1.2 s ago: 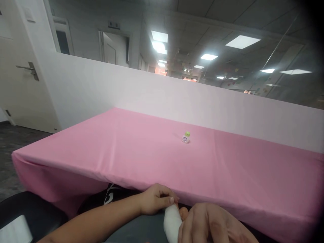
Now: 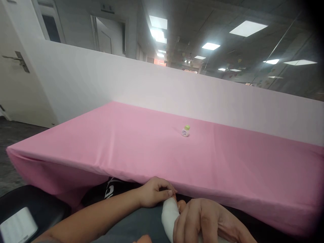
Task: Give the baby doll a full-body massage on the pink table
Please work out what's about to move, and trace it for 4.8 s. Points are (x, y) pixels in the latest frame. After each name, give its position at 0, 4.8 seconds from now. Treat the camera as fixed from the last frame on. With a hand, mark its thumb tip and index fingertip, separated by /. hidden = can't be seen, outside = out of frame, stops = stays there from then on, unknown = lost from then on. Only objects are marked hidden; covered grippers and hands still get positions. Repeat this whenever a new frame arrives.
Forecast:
baby doll in white onesie: (171, 219) (161, 142)
right hand: outside (167, 137)/(171, 134)

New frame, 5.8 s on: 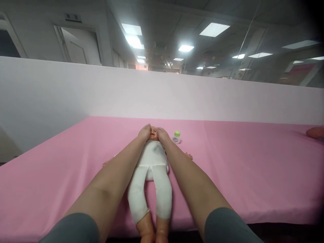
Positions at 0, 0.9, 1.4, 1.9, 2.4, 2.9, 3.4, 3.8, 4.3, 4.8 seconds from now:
baby doll in white onesie: (152, 163) (152, 174) stops
left hand: (150, 124)/(151, 126) (152, 135)/(150, 131) (150, 135)/(149, 131) (151, 135)/(150, 132) (149, 136)/(149, 131) (151, 135)/(149, 132) (151, 137)/(149, 131) (151, 136)/(150, 132) (149, 136)/(149, 132) (153, 137)/(150, 132)
right hand: (157, 128)/(156, 128) (155, 134)/(156, 131) (157, 137)/(157, 131) (155, 135)/(157, 133) (157, 137)/(157, 132) (156, 135)/(157, 132) stops

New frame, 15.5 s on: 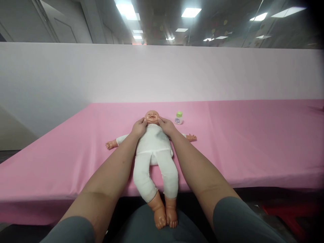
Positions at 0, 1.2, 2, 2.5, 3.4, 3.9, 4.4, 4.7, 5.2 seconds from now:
left hand: (148, 118)/(149, 119) (151, 121)/(150, 120) (154, 123)/(150, 120) (152, 122)/(149, 120) (150, 119)/(150, 120) (152, 122)/(150, 120) unknown
right hand: (158, 118)/(156, 118) (155, 120)/(156, 118) (153, 123)/(155, 118) (155, 121)/(155, 118) (155, 120)/(155, 118) (155, 121)/(156, 118) (159, 117)/(156, 119) (154, 121)/(155, 118) (154, 122)/(156, 119)

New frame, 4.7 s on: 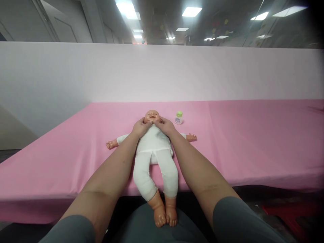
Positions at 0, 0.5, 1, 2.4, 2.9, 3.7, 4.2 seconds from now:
left hand: (152, 121)/(150, 120) (152, 121)/(150, 120) (146, 118)/(149, 122) (155, 116)/(150, 118) (176, 104)/(178, 107) (144, 111)/(157, 116) (130, 113)/(145, 113)
right hand: (154, 121)/(155, 118) (154, 121)/(156, 118) (161, 117)/(158, 121) (169, 115)/(171, 118) (177, 117)/(177, 110) (144, 128)/(141, 121) (133, 147)/(134, 128)

